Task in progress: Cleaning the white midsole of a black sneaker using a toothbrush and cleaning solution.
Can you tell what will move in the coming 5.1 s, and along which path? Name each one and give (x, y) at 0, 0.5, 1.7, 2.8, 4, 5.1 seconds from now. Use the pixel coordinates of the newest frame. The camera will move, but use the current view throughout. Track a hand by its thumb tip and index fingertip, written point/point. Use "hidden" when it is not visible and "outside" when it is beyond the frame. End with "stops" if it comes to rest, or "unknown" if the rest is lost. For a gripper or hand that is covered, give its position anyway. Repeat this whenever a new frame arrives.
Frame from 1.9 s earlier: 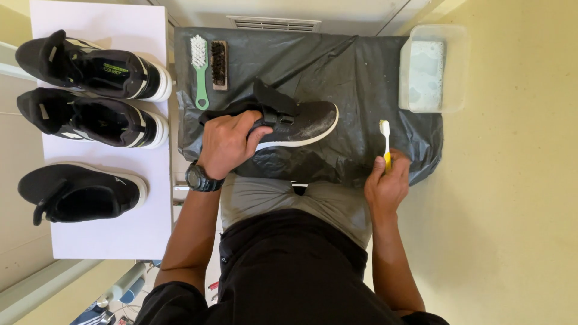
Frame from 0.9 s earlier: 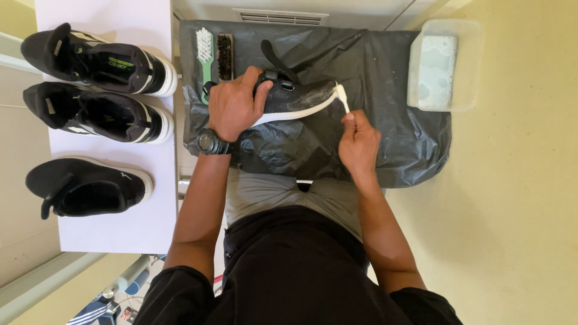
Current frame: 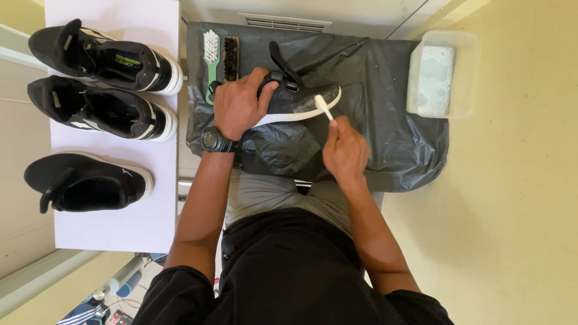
yellow and white toothbrush: (332, 121) (361, 104) (281, 133) (281, 136) (318, 127) (337, 135)
left hand: (277, 84)/(265, 81) (276, 84)/(265, 81) (266, 75)/(267, 65) (261, 71)/(263, 60) (265, 74)/(268, 66) (280, 98)/(274, 79)
right hand: (338, 122)/(334, 135) (365, 102)/(357, 118) (284, 136)/(276, 138) (284, 140)/(275, 141) (321, 131)/(310, 133) (343, 138)/(331, 136)

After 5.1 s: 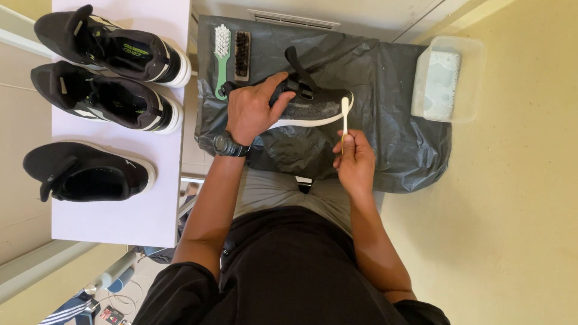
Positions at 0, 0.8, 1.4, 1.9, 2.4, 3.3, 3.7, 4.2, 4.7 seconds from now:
black strap sneaker with white midsole: (288, 103) (296, 116) stops
yellow and white toothbrush: (345, 134) (324, 159) (329, 157) (308, 169) (358, 141) (454, 92) (463, 115) (437, 139) (331, 157)
left hand: (292, 94)/(286, 75) (326, 135)/(300, 120) (306, 120)/(303, 111) (304, 119)/(306, 107) (315, 124)/(294, 86) (315, 123)/(297, 138) (310, 123)/(301, 122) (310, 118)/(285, 121) (311, 110)/(288, 112)
right hand: (350, 136)/(338, 135) (327, 163)/(322, 157) (333, 159)/(328, 153) (311, 169)/(307, 165) (355, 148)/(359, 137) (457, 98)/(454, 94) (461, 128)/(467, 114) (433, 149)/(440, 137) (330, 166)/(332, 150)

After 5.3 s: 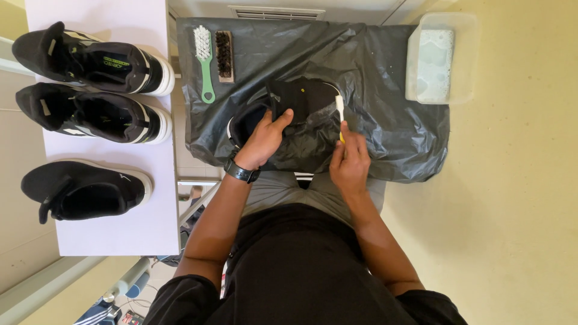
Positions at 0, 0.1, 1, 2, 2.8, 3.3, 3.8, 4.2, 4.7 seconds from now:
yellow and white toothbrush: (342, 132) (336, 135) (349, 124) (331, 140) (333, 149) (348, 124) (316, 149) (323, 144) (340, 126)
left hand: (299, 103)/(275, 104) (297, 104)/(274, 106) (302, 103)/(279, 104) (297, 103)/(280, 105) (294, 104)/(285, 104) (298, 101)/(286, 100) (300, 100)/(280, 103) (297, 100)/(280, 102) (298, 100)/(285, 100)
right hand: (342, 141)/(343, 125) (336, 145)/(336, 128) (347, 134)/(349, 116) (331, 148)/(331, 132) (329, 159)/(331, 147) (348, 135)/(350, 124) (316, 157)/(314, 144) (323, 151)/(321, 139) (340, 136)/(339, 119)

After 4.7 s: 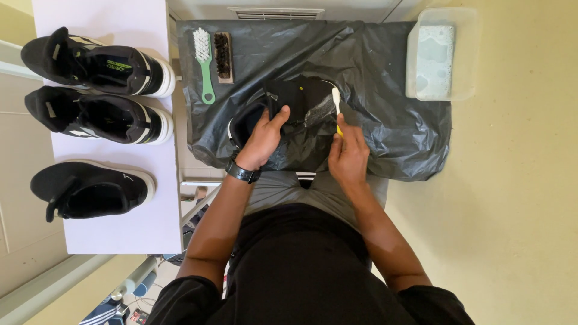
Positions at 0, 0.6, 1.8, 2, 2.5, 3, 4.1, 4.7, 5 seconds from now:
yellow and white toothbrush: (340, 125) (321, 143) (331, 139) (343, 127) (325, 140) (327, 142) (320, 145) (340, 124) (322, 139)
left hand: (296, 99)/(283, 99) (291, 105)/(280, 107) (294, 102)/(278, 106) (294, 102)/(279, 105) (293, 105)/(274, 109) (296, 99)/(276, 103) stops
right hand: (340, 135)/(339, 118) (323, 153)/(319, 141) (330, 148)/(328, 134) (342, 136)/(341, 121) (325, 149)/(322, 136) (327, 148)/(325, 136) (320, 156)/(317, 146) (340, 134)/(339, 118) (323, 148)/(320, 134)

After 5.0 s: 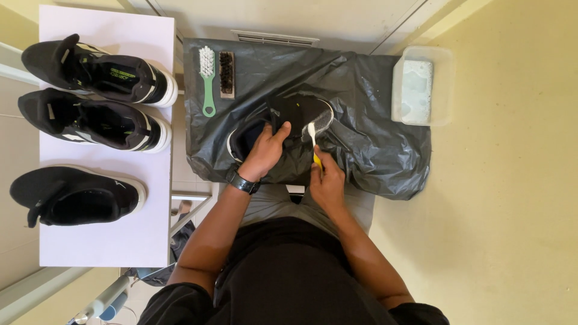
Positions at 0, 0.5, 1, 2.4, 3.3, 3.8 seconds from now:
yellow and white toothbrush: (316, 155) (329, 144) (316, 151) (315, 150) (322, 142) (404, 121)
left hand: (294, 117)/(275, 121) (290, 121)/(272, 123) (294, 119)/(275, 121) (292, 117)/(271, 120) (291, 119)/(271, 122) (299, 133)/(278, 124)
right hand: (317, 164)/(314, 151) (329, 153)/(327, 138) (316, 160)/(314, 150) (317, 161)/(313, 147) (323, 152)/(319, 136) (402, 135)/(410, 115)

